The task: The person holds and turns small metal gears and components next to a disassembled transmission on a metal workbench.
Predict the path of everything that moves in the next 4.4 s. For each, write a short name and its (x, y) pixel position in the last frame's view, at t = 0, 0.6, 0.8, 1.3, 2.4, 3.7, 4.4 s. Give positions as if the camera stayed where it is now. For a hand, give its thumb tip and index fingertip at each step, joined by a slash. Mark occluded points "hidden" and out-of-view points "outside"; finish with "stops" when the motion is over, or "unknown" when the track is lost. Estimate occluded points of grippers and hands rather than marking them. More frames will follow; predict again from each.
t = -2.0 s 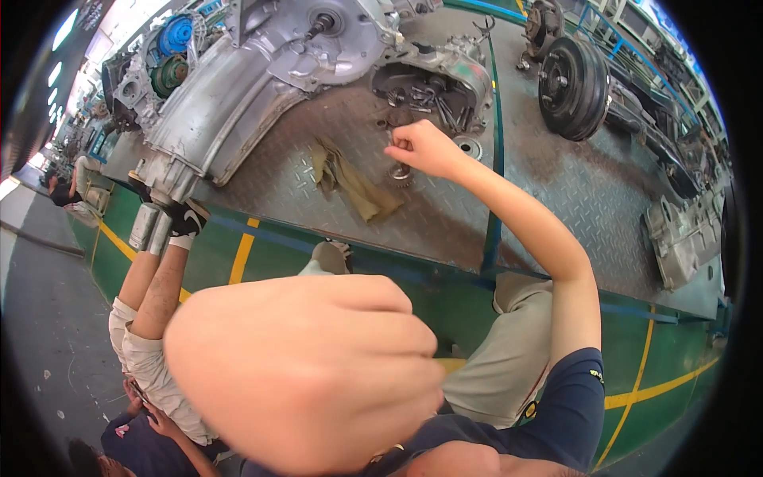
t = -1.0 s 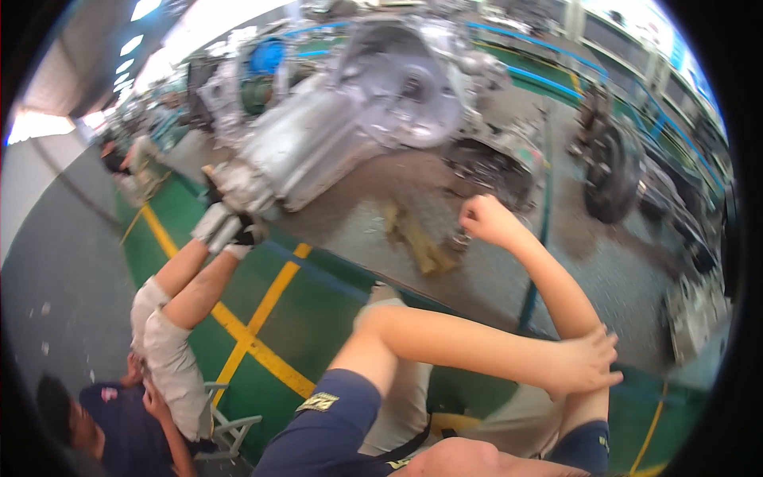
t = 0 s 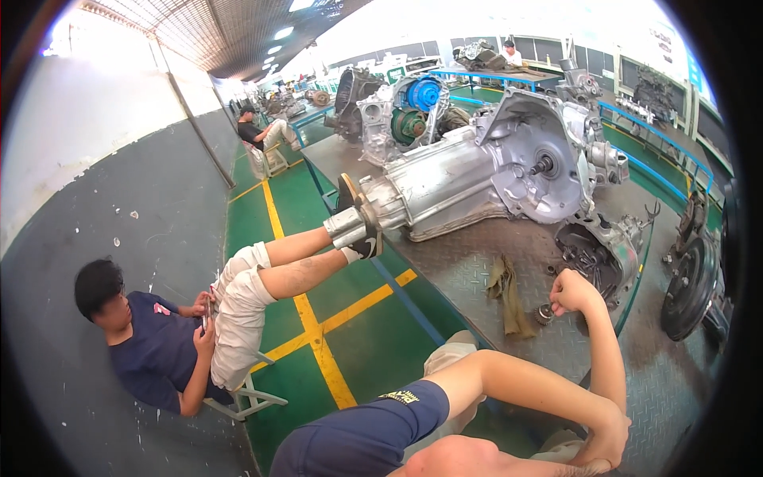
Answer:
left hand: (569, 467)/(602, 470) (587, 464)/(610, 460) (583, 462)/(614, 448) (576, 461)/(614, 450) (581, 462)/(616, 454) (593, 464)/(617, 456) (593, 460)/(616, 453)

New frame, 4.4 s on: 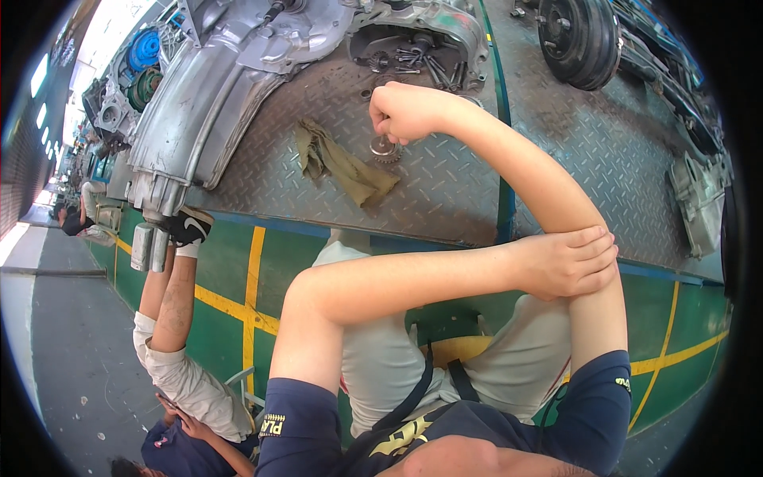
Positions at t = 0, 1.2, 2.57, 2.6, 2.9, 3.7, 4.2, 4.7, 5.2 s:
right hand: (388, 127)/(389, 130) (391, 131)/(386, 122) (389, 153)/(387, 148) (388, 152)/(386, 147) (374, 153)/(372, 150) (392, 145)/(391, 144) stops

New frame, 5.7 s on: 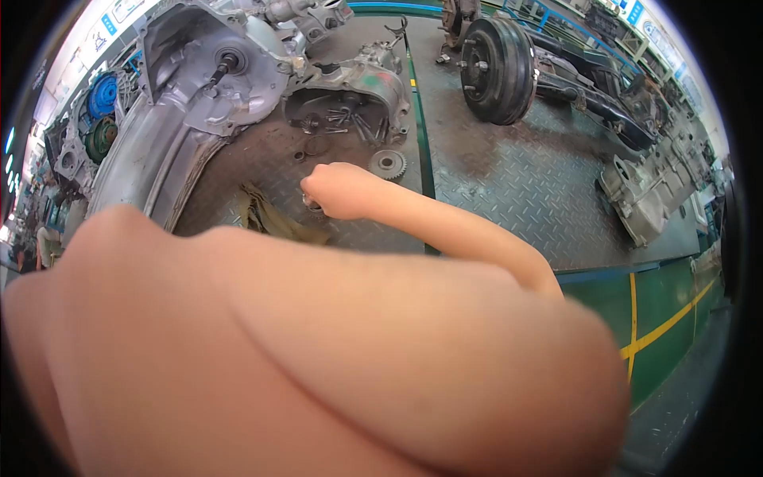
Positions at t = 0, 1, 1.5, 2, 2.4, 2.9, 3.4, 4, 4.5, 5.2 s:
small metal gear with shiny ring hub: (312, 203) (319, 198) (323, 195) (323, 201) (323, 200) (325, 200) (326, 201) stops
left hand: (356, 357)/(388, 356) (423, 473)/(446, 468) (385, 424)/(440, 404) (523, 344)/(572, 309) (532, 330)/(567, 300) (521, 334)/(554, 291) (517, 333)/(551, 289) (521, 331)/(557, 291) (519, 329)/(551, 290) (511, 332)/(543, 290)
right hand: (330, 201)/(329, 199) (323, 196)/(326, 195) (327, 197)/(332, 193) (319, 193)/(327, 190) (324, 188)/(330, 187) (316, 182)/(324, 182) (316, 185)/(325, 185) (324, 184)/(330, 189) (328, 177)/(329, 185) (323, 186)/(320, 182)

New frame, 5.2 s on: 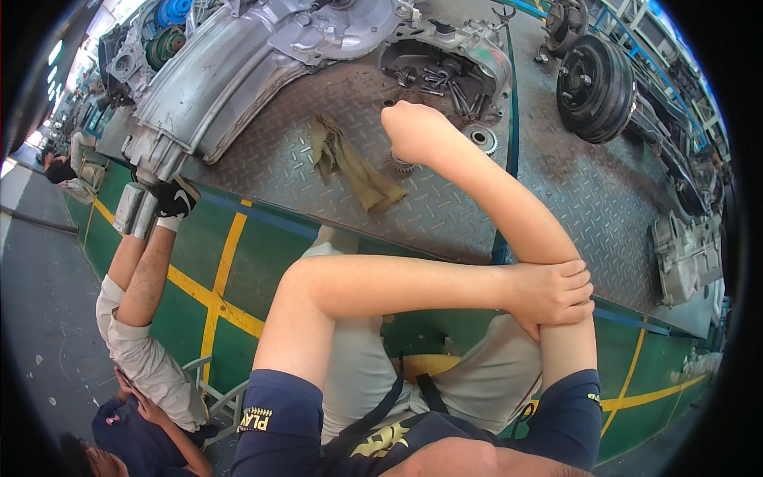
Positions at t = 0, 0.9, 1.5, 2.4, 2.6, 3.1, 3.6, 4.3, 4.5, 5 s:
right hand: (403, 141)/(399, 136) (406, 154)/(405, 151) (398, 137)/(402, 141) (398, 135)/(403, 142) (401, 133)/(404, 141) (403, 139)/(408, 139) (404, 141)/(399, 137) (400, 153)/(406, 150) (398, 147)/(407, 147) (398, 137)/(402, 140)

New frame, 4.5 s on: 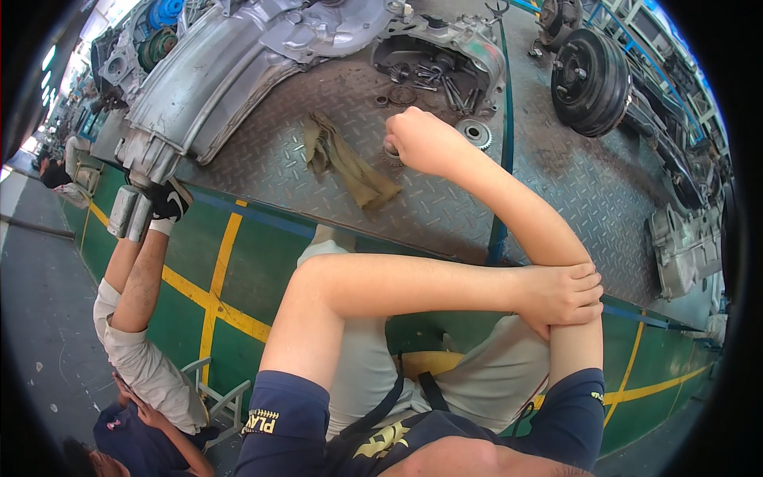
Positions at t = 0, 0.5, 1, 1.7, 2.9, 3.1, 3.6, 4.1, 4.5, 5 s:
right hand: (392, 143)/(401, 143) (392, 133)/(396, 136) (395, 135)/(403, 141) (396, 144)/(393, 142) (391, 137)/(394, 136) (395, 137)/(398, 136) (397, 133)/(402, 135) (401, 137)/(404, 133) (405, 160)/(403, 154) (403, 140)/(401, 138)

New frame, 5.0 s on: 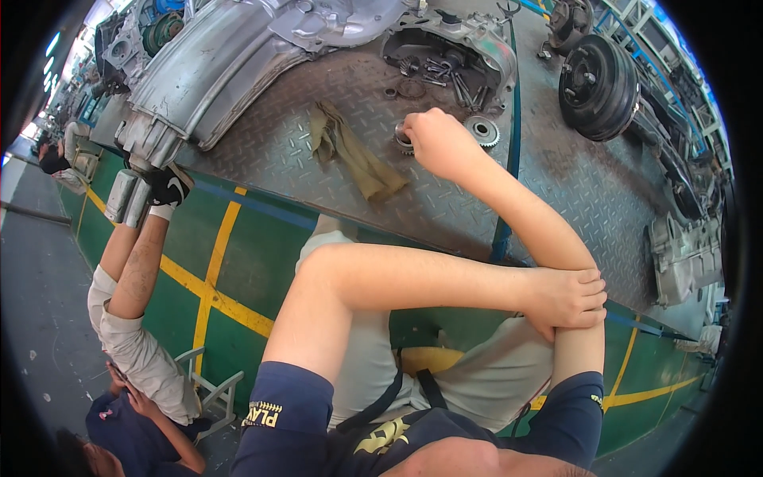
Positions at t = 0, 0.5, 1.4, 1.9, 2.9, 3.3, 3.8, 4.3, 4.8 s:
left hand: (555, 335)/(598, 311) (551, 335)/(593, 308) (547, 333)/(585, 301) stops

